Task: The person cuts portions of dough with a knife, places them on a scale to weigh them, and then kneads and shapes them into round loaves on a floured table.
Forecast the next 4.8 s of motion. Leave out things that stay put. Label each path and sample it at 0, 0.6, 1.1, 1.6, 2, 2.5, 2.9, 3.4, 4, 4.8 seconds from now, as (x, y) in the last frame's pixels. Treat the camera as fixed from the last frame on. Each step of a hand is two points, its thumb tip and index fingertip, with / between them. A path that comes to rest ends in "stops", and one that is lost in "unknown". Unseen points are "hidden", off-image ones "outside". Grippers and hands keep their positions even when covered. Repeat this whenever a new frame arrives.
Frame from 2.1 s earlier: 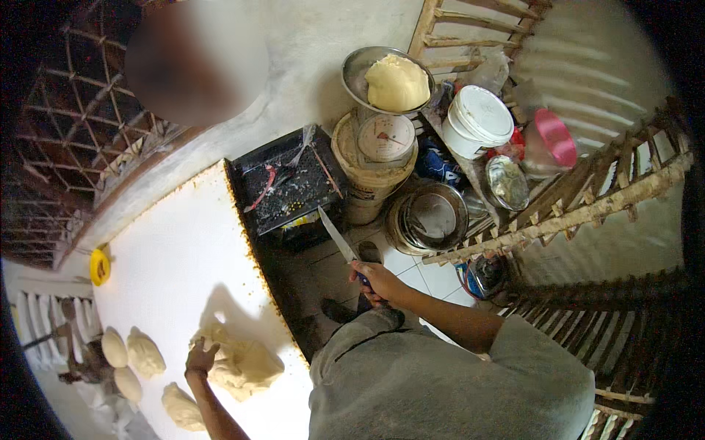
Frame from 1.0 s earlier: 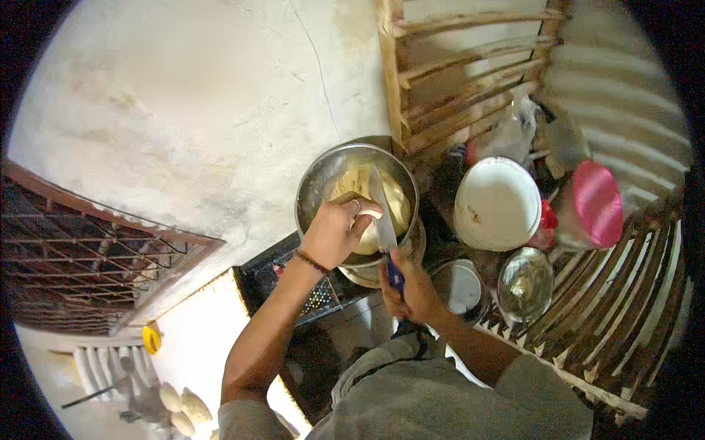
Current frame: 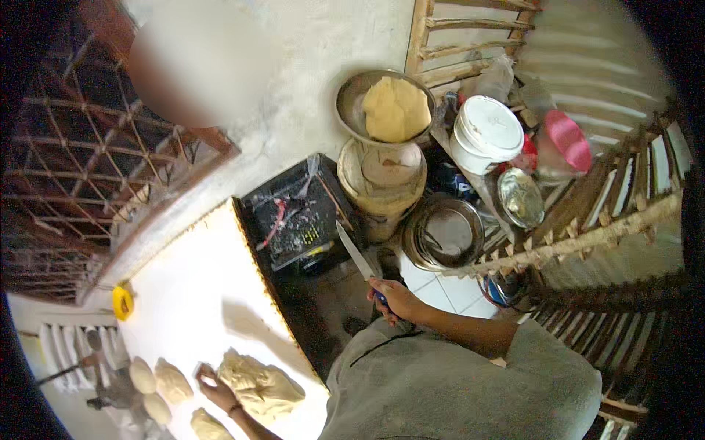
blue-handled knife: (361, 264) (259, 311) (240, 313) stops
rounded dough portion: (395, 109) (395, 109) (383, 112) (398, 124) (406, 114) (435, 54) (467, 13) (275, 138) outside outside
left hand: (211, 372)/(202, 367) (263, 389)/(237, 384) (249, 334)/(243, 324) (339, 129)/(328, 118) (343, 131)/(332, 118) (350, 129)/(339, 119) (350, 121)/(340, 117) (239, 169)/(269, 116) outside (240, 385)/(246, 405)
right hand: (370, 277)/(369, 298) (273, 329)/(273, 312) (367, 90)/(370, 77) (370, 99)/(376, 99) (406, 98)/(396, 80) (470, 5)/outside outside (250, 145)/(197, 92) (273, 301)/(260, 298) (255, 311)/(263, 311)

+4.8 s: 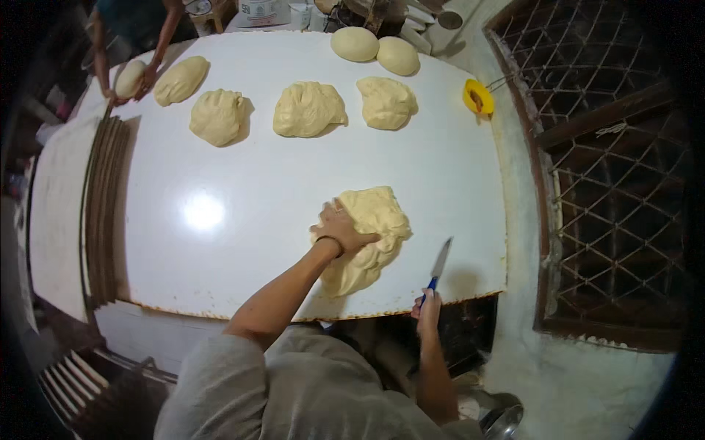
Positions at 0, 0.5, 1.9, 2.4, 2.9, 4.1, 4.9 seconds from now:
blue-handled knife: (436, 273) (415, 278) (392, 295) (447, 257) (428, 254) stops
large rough dough lump: (366, 236) (367, 241) (381, 250) stops
soft folded dough portion: hidden hidden (322, 284) (300, 271) (273, 297) outside outside
left hand: (375, 238)/(331, 205) (351, 273)/(339, 260) (294, 305)/(285, 295) (336, 285)/(318, 249) (251, 283)/(268, 281) (252, 364)/(249, 360) (195, 344)/(193, 345)
right hand: (428, 289)/(421, 293) (417, 296)/(411, 295) (408, 319)/(413, 318) (436, 278)/(440, 279) (357, 313)/(365, 299) (517, 436)/(522, 435) (531, 426)/(534, 429)

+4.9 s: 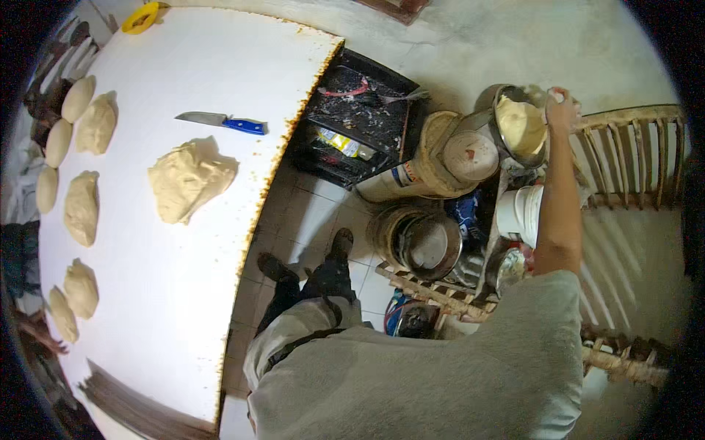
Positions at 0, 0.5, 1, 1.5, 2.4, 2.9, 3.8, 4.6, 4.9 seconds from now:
blue-handled knife: (221, 122) (221, 122) (221, 122) (221, 122) (552, 140) (537, 164) (525, 150) (379, 267) (454, 250)
large rough dough lump: (189, 179) (189, 179) (188, 175) (165, 201) (196, 187) (196, 187) (196, 187) (190, 183) (198, 180)
soft folded dough portion: (520, 124) (520, 124) (520, 124) (520, 124) (520, 124) (555, 140) hidden (513, 130) (513, 130)
small dough scrap: hidden hidden hidden hidden hidden hidden (574, 112) (168, 183) (175, 179)
left hand: (258, 383)/(264, 384) (170, 232)/(168, 222) (162, 155)/(154, 159) (172, 242)/(174, 235) (466, 120)/(461, 117) (533, 131)/(530, 124) (567, 119)/(569, 115) (171, 190)/(166, 175) (181, 186)/(170, 170)
right hand: (542, 93)/(550, 92) (374, 298)/(375, 297) (387, 290)/(382, 286) (354, 245)/(357, 240) (535, 159)/(518, 156) (526, 176)/(513, 176) (519, 131)/(504, 129) (382, 260)/(369, 263) (464, 240)/(453, 236)

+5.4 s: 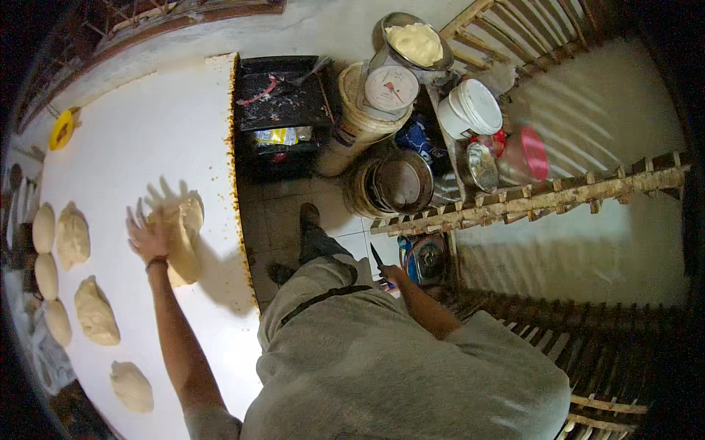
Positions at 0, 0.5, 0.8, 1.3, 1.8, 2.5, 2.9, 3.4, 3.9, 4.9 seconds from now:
blue-handled knife: (379, 262) (368, 209) (358, 189) (373, 144) (425, 174) (465, 43) (451, 42) (383, 75) (346, 153) (395, 215)
large rough dough lump: (181, 238) (183, 240) (190, 244) (177, 261) (180, 231) (180, 231) (180, 231) (180, 231) (180, 231) (183, 237)
soft folded dough portion: (414, 43) (414, 43) (414, 43) (414, 43) (414, 43) (426, 47) (431, 42) (423, 42) stops
small dough scrap: hidden hidden hidden hidden hidden hidden (430, 22) outside (166, 248) hidden
left hand: (162, 215)/(140, 205) (197, 247)/(171, 244) (211, 253)/(173, 250) (195, 238)/(163, 245) (177, 181)/(152, 182) (420, 40)/(417, 34) (428, 21)/(429, 19) outside (195, 251)/(170, 246) (184, 216)/(165, 220)
right hand: (375, 269)/(373, 273) (365, 217)/(362, 226) (357, 208)/(361, 212) (380, 167)/(378, 165) (419, 193)/(415, 202) (450, 72)/(432, 77) (436, 58)/(421, 69) (386, 108)/(377, 120) (358, 168)/(353, 183) (383, 227)/(385, 233)

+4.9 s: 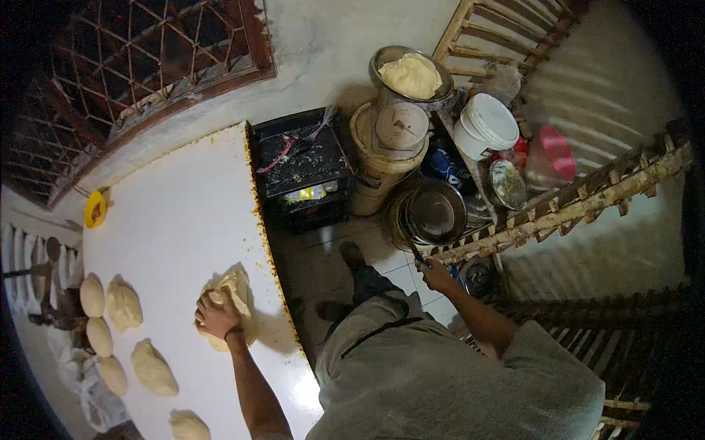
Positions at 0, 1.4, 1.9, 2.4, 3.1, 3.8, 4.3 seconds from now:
blue-handled knife: (419, 255) (219, 218) stops
large rough dough lump: (225, 308) (226, 320) (226, 320) (226, 320) (226, 320) (226, 320) (232, 339)
soft folded dough portion: (410, 75) (399, 74) (417, 75) (449, 36) (336, 136) outside outside
left hand: (222, 289)/(206, 293) (362, 93)/(352, 92) (383, 71)/(380, 72) (367, 84)/(357, 74) (310, 139)/(288, 138) outside (219, 359)/(219, 336)
right hand: (412, 265)/(416, 270) (387, 89)/(365, 64) (412, 80)/(401, 61) (428, 51)/(422, 24) (367, 159)/(316, 159) (223, 258)/(211, 259) (229, 361)/(217, 345)

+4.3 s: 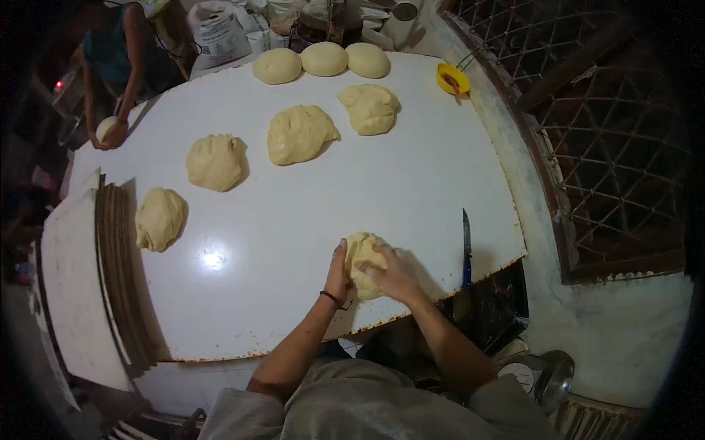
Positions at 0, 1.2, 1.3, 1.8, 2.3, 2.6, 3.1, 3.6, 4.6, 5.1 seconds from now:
blue-handled knife: (467, 249) (467, 249) (467, 249) (467, 249) (467, 249) (466, 251) (534, 363) (554, 420) (549, 392) (532, 372)
large rough dough lump: (366, 264) (568, 398) (564, 398) (559, 392) (559, 393) (559, 393) (559, 393) (553, 395) (563, 406) (564, 386)
palm-sized dough piece: hidden hidden hidden hidden hidden hidden hidden hidden (588, 400) (647, 330)
left hand: (340, 243)/(359, 240) (435, 328)/(431, 324) (408, 327)/(404, 323) (376, 325)/(375, 320) (358, 278)/(358, 274) (352, 275)/(351, 272) (481, 307)/(479, 303) (557, 395)/(570, 390) (587, 399)/(591, 397) (649, 334)/(655, 315)
right hand: (354, 271)/(364, 250) (581, 394)/(583, 395) (574, 395)/(578, 394) (565, 394)/(568, 384) (504, 295)/(508, 284) (455, 270)/(468, 268) (521, 373)/(516, 369) (545, 423)/(539, 417) (549, 392)/(541, 387) (529, 374)/(518, 374)

